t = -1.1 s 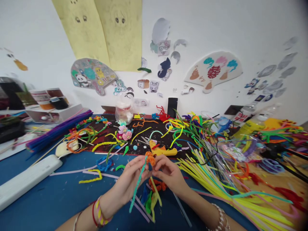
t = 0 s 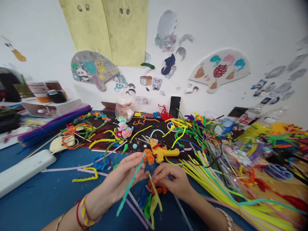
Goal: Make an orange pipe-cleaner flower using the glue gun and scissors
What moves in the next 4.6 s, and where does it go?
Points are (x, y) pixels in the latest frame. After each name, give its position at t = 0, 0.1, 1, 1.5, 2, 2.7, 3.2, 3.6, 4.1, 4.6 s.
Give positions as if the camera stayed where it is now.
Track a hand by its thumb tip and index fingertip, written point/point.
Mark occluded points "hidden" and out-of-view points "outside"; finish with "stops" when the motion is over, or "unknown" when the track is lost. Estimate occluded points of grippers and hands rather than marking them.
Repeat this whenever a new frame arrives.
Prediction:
orange pipe-cleaner flower with teal stem: (147, 157) (150, 161) (154, 167) (154, 167) (155, 169) (155, 169) (155, 169) (155, 168) (153, 167) (152, 165)
left hand: (145, 161)/(144, 160) (147, 162)/(148, 161) (151, 170)/(154, 168) (151, 170)/(153, 169) (153, 174)/(155, 171) (152, 172)/(154, 173) (152, 172)/(154, 171) (151, 171)/(154, 169) (151, 169)/(153, 168) (149, 166)/(150, 170)
right hand: (156, 178)/(156, 183) (156, 178)/(155, 182) (156, 185)/(147, 190) (155, 186)/(149, 190) (155, 189)/(150, 191) (154, 189)/(150, 190) (154, 189)/(150, 190) (154, 190)/(148, 189) stops

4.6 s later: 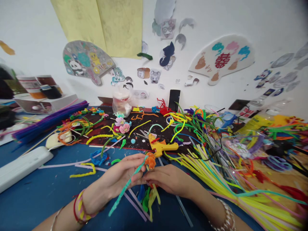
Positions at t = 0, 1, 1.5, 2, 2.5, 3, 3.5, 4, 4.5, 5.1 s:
orange pipe-cleaner flower with teal stem: (149, 160) (149, 156) (150, 155) (152, 154) (153, 149) (145, 156) (146, 158) (128, 142) (118, 135) (134, 145)
left hand: (146, 161)/(146, 165) (146, 157)/(150, 160) (149, 162)/(148, 160) (150, 162)/(149, 159) (141, 150)/(145, 156) (148, 164)/(148, 176) (149, 165)/(155, 166) (134, 147)/(142, 154) (131, 143)/(127, 152) (146, 158)/(136, 159)
right hand: (152, 183)/(145, 181) (159, 158)/(153, 157) (158, 160)/(154, 157) (144, 184)/(144, 186) (148, 176)/(147, 183) (149, 178)/(146, 189) (146, 181)/(142, 193) (151, 170)/(147, 173) (149, 186)/(148, 185) (152, 182)/(144, 185)

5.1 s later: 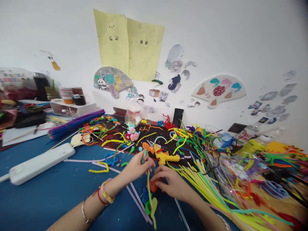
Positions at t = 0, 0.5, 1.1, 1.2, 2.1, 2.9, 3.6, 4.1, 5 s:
orange pipe-cleaner flower with teal stem: (146, 150) (147, 151) (148, 151) (148, 151) (146, 149) (143, 156) (143, 149) (146, 149) (144, 158)
orange pipe-cleaner petal: (154, 186) (154, 185) (153, 174) (157, 172) (157, 167) (158, 165) (158, 168) (156, 171) (159, 168)
left hand: (155, 161)/(147, 161) (153, 162)/(153, 163) (154, 162)/(152, 163) (157, 166)/(153, 165) (158, 173)/(146, 163) (156, 165)/(155, 163) (157, 165)/(149, 167) (156, 167)/(145, 164) (160, 169)/(159, 167)
right hand: (157, 183)/(151, 183) (155, 182)/(150, 182) (158, 178)/(155, 180) (160, 174)/(158, 180) (161, 170)/(166, 171) (161, 168)/(158, 166) (159, 171)/(158, 171) (156, 174)/(154, 181) (158, 174)/(156, 179)

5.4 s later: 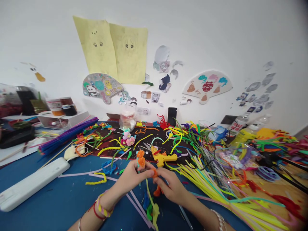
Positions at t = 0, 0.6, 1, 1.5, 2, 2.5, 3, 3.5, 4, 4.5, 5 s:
orange pipe-cleaner flower with teal stem: (141, 160) (140, 156) (139, 153) (132, 141) (128, 141) (126, 143) (128, 144) (127, 146) stops
orange pipe-cleaner petal: (155, 173) (153, 180) (152, 172) (143, 145) (145, 149) (145, 149) (147, 151) stops
yellow hot glue gun: (159, 158) (159, 158) (159, 158) (160, 159) (179, 147) (173, 148) (173, 151) (174, 154) stops
left hand: (154, 172)/(154, 172) (153, 178)/(141, 170) (151, 169)/(139, 165) (143, 144)/(139, 144) (141, 148)/(133, 151) (142, 150)/(131, 154) (143, 151)/(133, 155) (144, 153)/(133, 156) stops
right hand: (155, 179)/(153, 183) (157, 182)/(151, 189) (166, 166)/(157, 163) (171, 162)/(164, 156) (173, 152)/(172, 150) (175, 153)/(169, 159) (168, 157)/(167, 158) (165, 159)/(166, 155) (168, 159)/(167, 157) (168, 158)/(167, 156) (169, 159)/(168, 160)

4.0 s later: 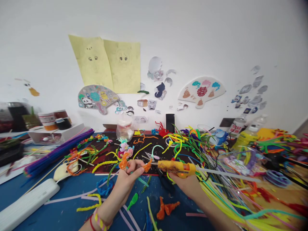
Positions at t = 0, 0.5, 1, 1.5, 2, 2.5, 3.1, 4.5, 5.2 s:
orange pipe-cleaner flower with teal stem: (124, 162) (124, 162) (124, 162) (122, 163) (119, 160) (130, 160) (133, 160) (144, 166) (149, 175)
orange pipe-cleaner petal: (147, 166) (147, 167) (147, 167) (146, 167) (143, 165) (148, 178) (150, 175) (158, 167) (161, 170)
yellow hot glue gun: (177, 167) (177, 167) (176, 167) (175, 168) (166, 168) (164, 184) stops
left hand: (144, 168)/(131, 174) (144, 168)/(132, 174) (144, 168)/(132, 175) (143, 167)/(130, 175) (139, 166)/(127, 172) (146, 175)/(136, 173) (143, 166)/(140, 173) (146, 170)/(146, 168) (150, 176)/(148, 175)
right hand: (169, 172)/(169, 170) (169, 171)/(169, 168) (171, 172)/(170, 173) (170, 173)/(168, 173) (167, 173)/(168, 167) (168, 165)/(163, 164) (152, 180)/(146, 174) (164, 167)/(167, 164) (167, 172)/(171, 168)

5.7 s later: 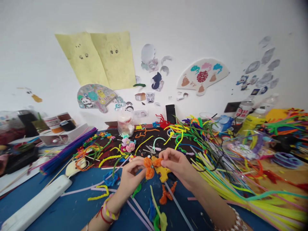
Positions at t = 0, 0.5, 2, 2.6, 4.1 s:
orange pipe-cleaner flower with teal stem: (148, 167) (149, 165) (150, 162) (150, 164) (152, 160)
right hand: (161, 164)/(167, 162) (160, 166)/(164, 163) (159, 165)/(162, 162) (159, 166)/(162, 164) (160, 161)/(160, 164)

